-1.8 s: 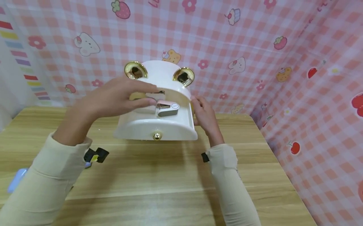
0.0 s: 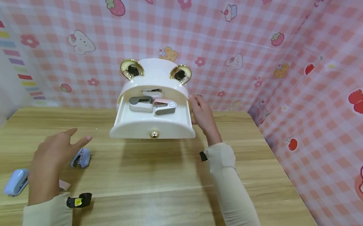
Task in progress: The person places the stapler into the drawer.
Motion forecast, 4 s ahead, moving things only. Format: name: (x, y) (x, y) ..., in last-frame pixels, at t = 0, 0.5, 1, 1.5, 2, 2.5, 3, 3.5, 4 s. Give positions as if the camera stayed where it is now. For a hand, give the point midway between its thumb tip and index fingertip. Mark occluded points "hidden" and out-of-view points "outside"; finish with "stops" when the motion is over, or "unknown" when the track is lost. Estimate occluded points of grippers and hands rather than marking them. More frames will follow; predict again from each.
small blue stapler: (82, 158) (85, 156) (84, 152) (84, 145) (82, 123) (93, 102) (122, 101) (134, 107) (138, 110)
left hand: (86, 132) (94, 155) (88, 150) (85, 148) (87, 124) (101, 103) (128, 103) (139, 108) (143, 113)

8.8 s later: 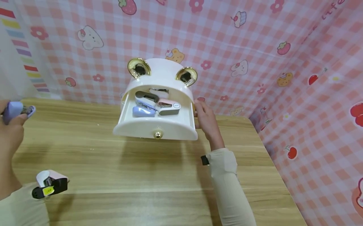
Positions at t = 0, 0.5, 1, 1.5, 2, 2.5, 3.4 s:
small blue stapler: (17, 111) (75, 90) (124, 91) (148, 95) (161, 97) (170, 105) hidden
left hand: (22, 108) (81, 88) (131, 91) (153, 96) (165, 99) (173, 106) unknown

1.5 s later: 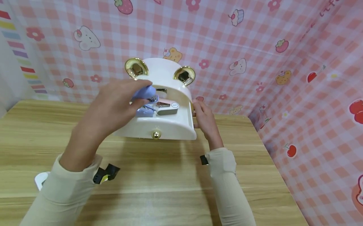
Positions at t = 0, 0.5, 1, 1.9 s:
small blue stapler: (146, 95) (159, 97) (168, 105) hidden
left hand: (151, 96) (163, 98) (171, 106) unknown

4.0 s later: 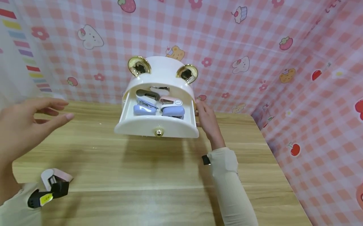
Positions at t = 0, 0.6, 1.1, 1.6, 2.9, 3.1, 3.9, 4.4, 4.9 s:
pink and white stapler: (54, 178) (54, 178) (54, 178) hidden (51, 142) (55, 132) (102, 98) (134, 96) (156, 99)
left hand: (75, 109) (53, 132) (57, 147) unknown

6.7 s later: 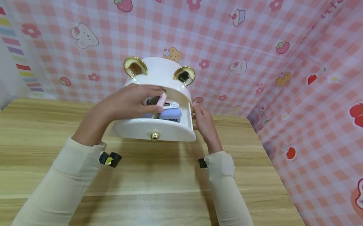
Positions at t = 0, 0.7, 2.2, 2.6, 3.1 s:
white drawer with gold knob: (154, 127) (154, 127) (155, 125) (156, 121) (158, 112)
left hand: (164, 104) (150, 108) (155, 134) (155, 130) (158, 124)

